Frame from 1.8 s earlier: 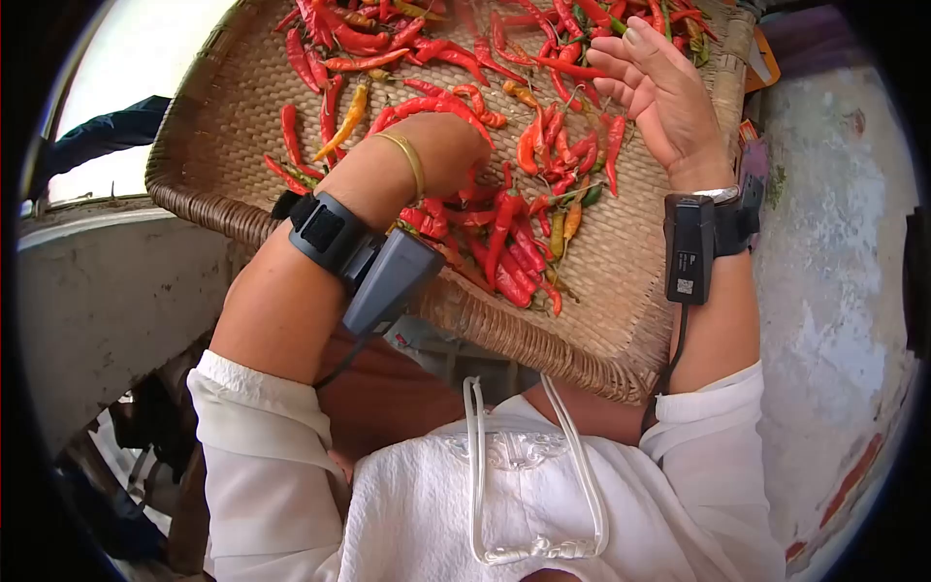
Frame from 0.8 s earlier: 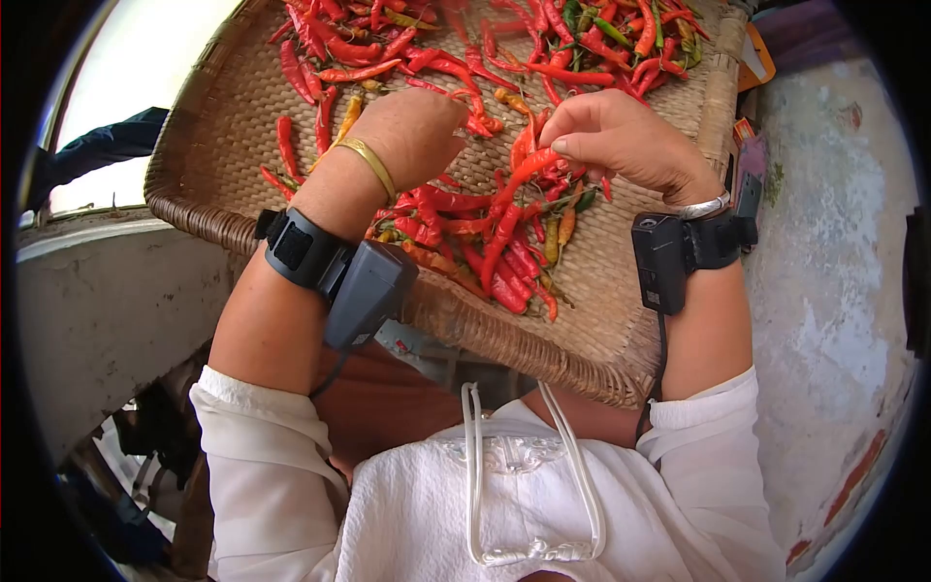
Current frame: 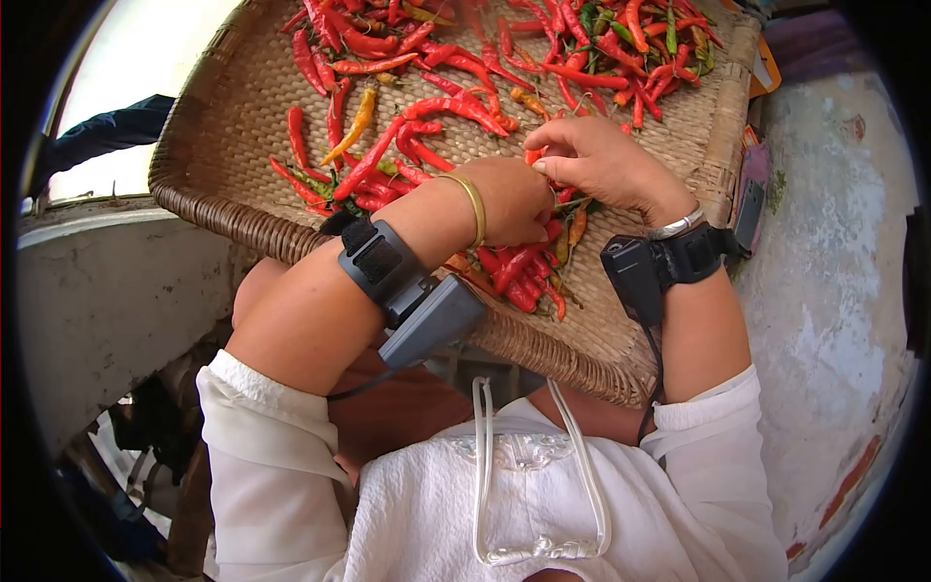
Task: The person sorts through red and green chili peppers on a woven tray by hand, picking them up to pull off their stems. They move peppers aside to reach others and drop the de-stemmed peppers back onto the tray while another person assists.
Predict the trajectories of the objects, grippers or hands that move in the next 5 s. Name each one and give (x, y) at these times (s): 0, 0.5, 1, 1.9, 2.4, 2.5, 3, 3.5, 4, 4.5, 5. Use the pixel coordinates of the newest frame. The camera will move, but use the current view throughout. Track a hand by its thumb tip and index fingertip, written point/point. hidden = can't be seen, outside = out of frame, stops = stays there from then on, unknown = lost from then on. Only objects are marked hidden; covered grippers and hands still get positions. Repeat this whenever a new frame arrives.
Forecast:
long red chili pepper: hidden hidden hidden hidden (546, 213) (548, 210) (555, 182) (564, 149) hidden hidden hidden
curved red chili pepper: (454, 108) (454, 108) (454, 108) (454, 108) (454, 108) (454, 108) hidden hidden hidden hidden (521, 130)
left hand: (526, 239)/(527, 225) (511, 191)/(516, 178) (518, 123)/(513, 122) (530, 253)/(535, 236) (532, 231)/(525, 221) (534, 229)/(529, 218) (553, 150)/(559, 131) (524, 124)/(520, 109) (485, 142)/(497, 113) (471, 111)/(477, 102) (500, 138)/(488, 127)
right hand: (540, 167)/(535, 152) (535, 146)/(539, 154) (544, 165)/(553, 165) (545, 176)/(543, 170) (578, 94)/(568, 91) (601, 62)/(597, 30) (550, 97)/(533, 115) (559, 115)/(563, 122) (556, 117)/(555, 106) (541, 143)/(539, 122) (537, 151)/(537, 132)

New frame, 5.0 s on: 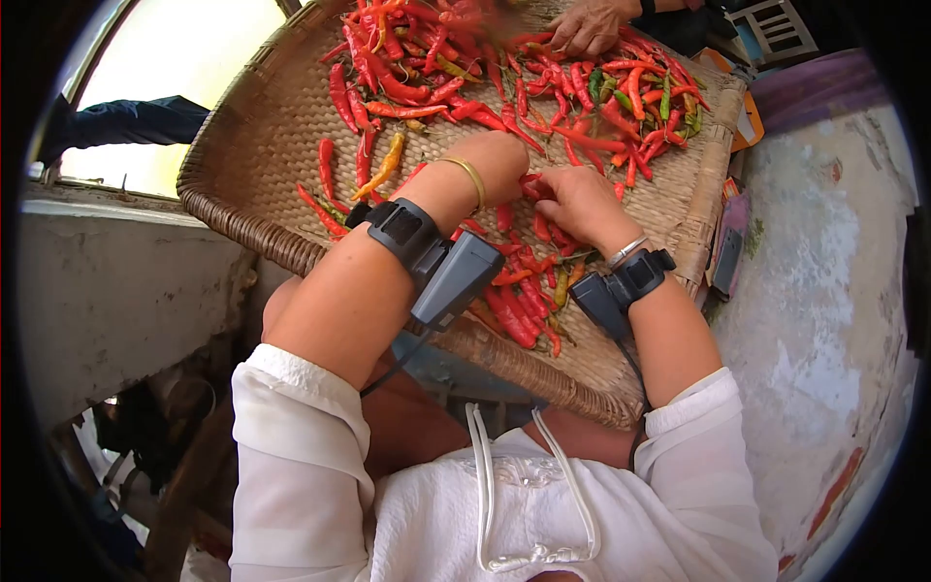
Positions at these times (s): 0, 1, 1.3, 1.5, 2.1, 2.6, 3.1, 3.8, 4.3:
curved red chili pepper: (532, 186) (533, 159) hidden hidden hidden hidden hidden hidden hidden
red chili pepper: hidden hidden hidden hidden (510, 216) (526, 191) hidden hidden hidden
left hand: (512, 191)/(501, 180) (524, 115)/(509, 108) (464, 195)/(459, 176) (448, 211)/(440, 201) (482, 245)/(504, 223) (465, 237)/(464, 226) (468, 239)/(463, 229) (468, 241)/(459, 222) (473, 269)/(452, 249)
right hand: (543, 205)/(543, 188) (556, 191)/(558, 194) (602, 116)/(585, 116) (512, 227)/(501, 210) (514, 228)/(508, 209) (543, 175)/(539, 167) (515, 218)/(511, 204) (567, 151)/(565, 159) (511, 245)/(498, 220)

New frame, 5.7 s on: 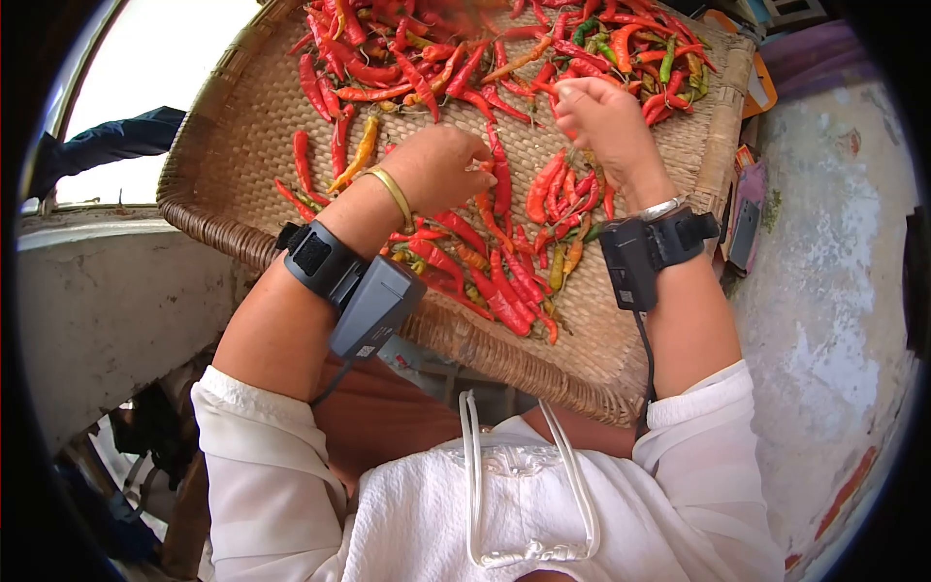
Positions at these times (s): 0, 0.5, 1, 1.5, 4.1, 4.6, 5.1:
thin orange-red chili pepper: (490, 218) (496, 223) (490, 213) (499, 169) hidden hidden hidden
left hand: (486, 176)/(479, 144) (509, 188)/(502, 161) (524, 180)/(514, 143) (518, 139)/(515, 120) unknown
right hand: (575, 77)/(569, 77) (504, 152)/(497, 147) (520, 138)/(527, 166) (544, 85)/(529, 87) unknown

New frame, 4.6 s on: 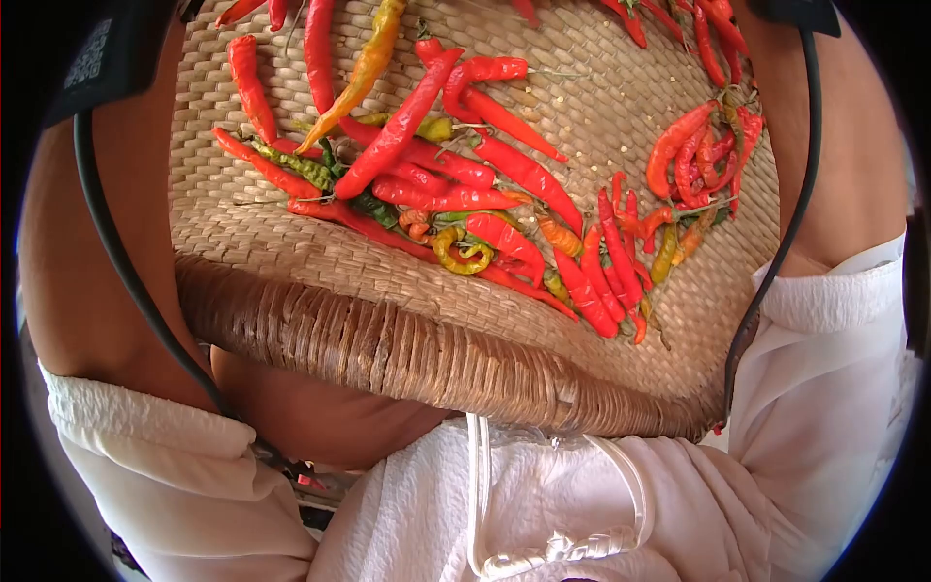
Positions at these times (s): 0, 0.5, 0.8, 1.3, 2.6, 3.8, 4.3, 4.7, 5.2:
bunch of chili peppers: hidden (780, 269) (831, 240) (667, 304) hidden hidden hidden hidden hidden

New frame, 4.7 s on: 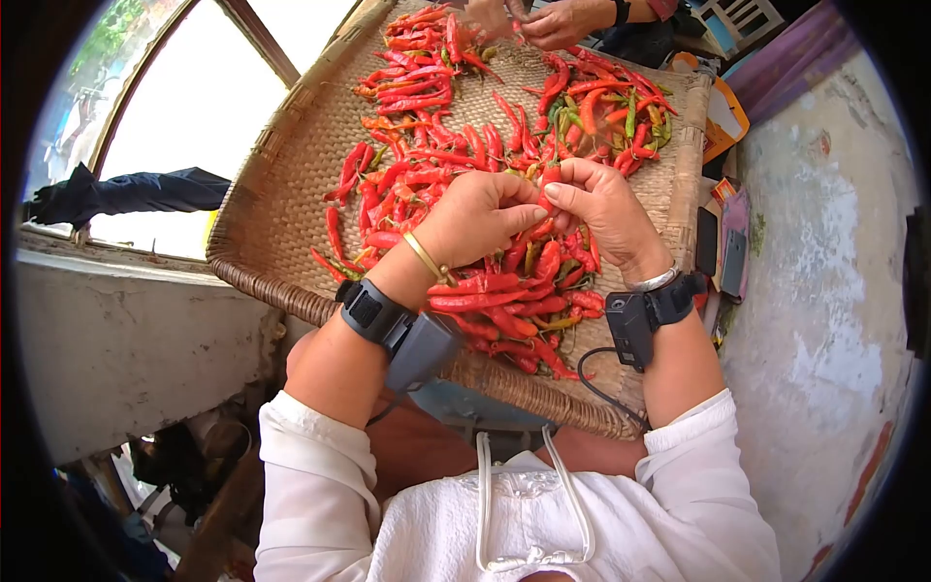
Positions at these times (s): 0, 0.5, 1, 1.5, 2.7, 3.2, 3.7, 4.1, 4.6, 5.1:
curved yellow-green chili pepper: (525, 189) (525, 189) (525, 189) (525, 189) (525, 189) (525, 189) (525, 189) (525, 189) (528, 185) (547, 166)
thick orange-red chili pepper: hidden hidden hidden hidden (455, 142) (512, 184) (542, 183) hidden hidden hidden
left hand: (541, 213)/(537, 214) (494, 115)/(493, 117) (498, 228)/(497, 210) (431, 201)/(433, 196) (437, 154)/(432, 143) (516, 153)/(510, 149) (485, 148)/(484, 155) (491, 113)/(478, 98) (503, 213)/(492, 202) (512, 154)/(525, 166)
right hand: (548, 187)/(542, 187) (538, 206)/(539, 198) (538, 254)/(532, 244) (546, 231)/(546, 228) (539, 194)/(531, 185) (515, 222)/(502, 206) (582, 155)/(547, 168) (632, 125)/(595, 116) (547, 175)/(536, 180) (551, 171)/(523, 174)

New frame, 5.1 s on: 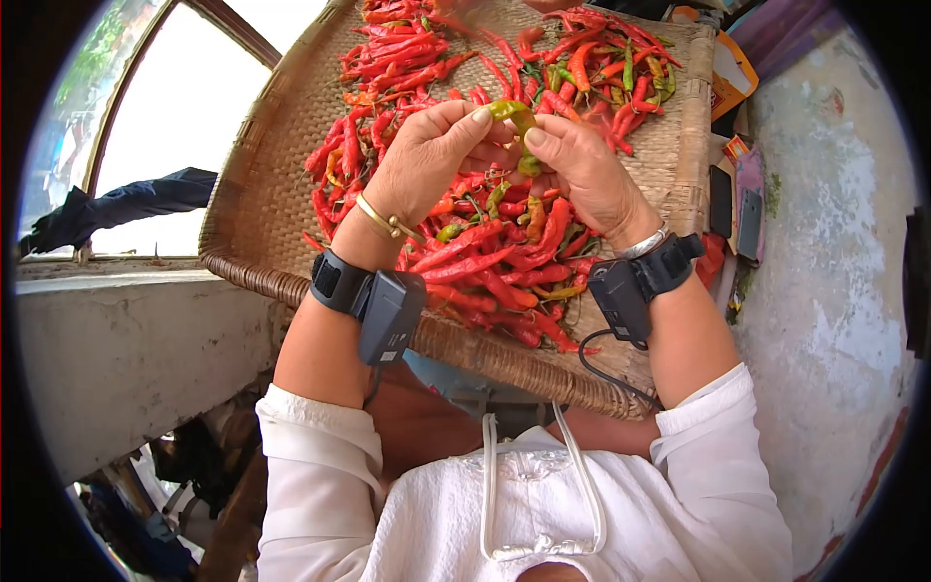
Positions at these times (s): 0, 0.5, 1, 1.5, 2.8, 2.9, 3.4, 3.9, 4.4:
curved yellow-green chili pepper: (519, 119) (550, 45) (503, 65) (503, 65) hidden hidden hidden hidden hidden
yellow-orange chili pepper: hidden hidden hidden hidden (526, 119) (484, 77) hidden hidden hidden
left hand: (486, 113)/(504, 125) (500, 194)/(493, 170) (494, 243)/(496, 229) (483, 179)/(489, 162) (519, 152)/(515, 165) (490, 110)/(492, 123) (520, 162)/(525, 143) (552, 190)/(542, 203) (484, 135)/(481, 111)
right hand: (531, 127)/(503, 134) (583, 88)/(570, 73) (527, 220)/(516, 202) (535, 241)/(540, 221) (568, 127)/(554, 127) (553, 169)/(550, 153) (537, 241)/(525, 229) (556, 149)/(544, 130) (533, 198)/(523, 176)

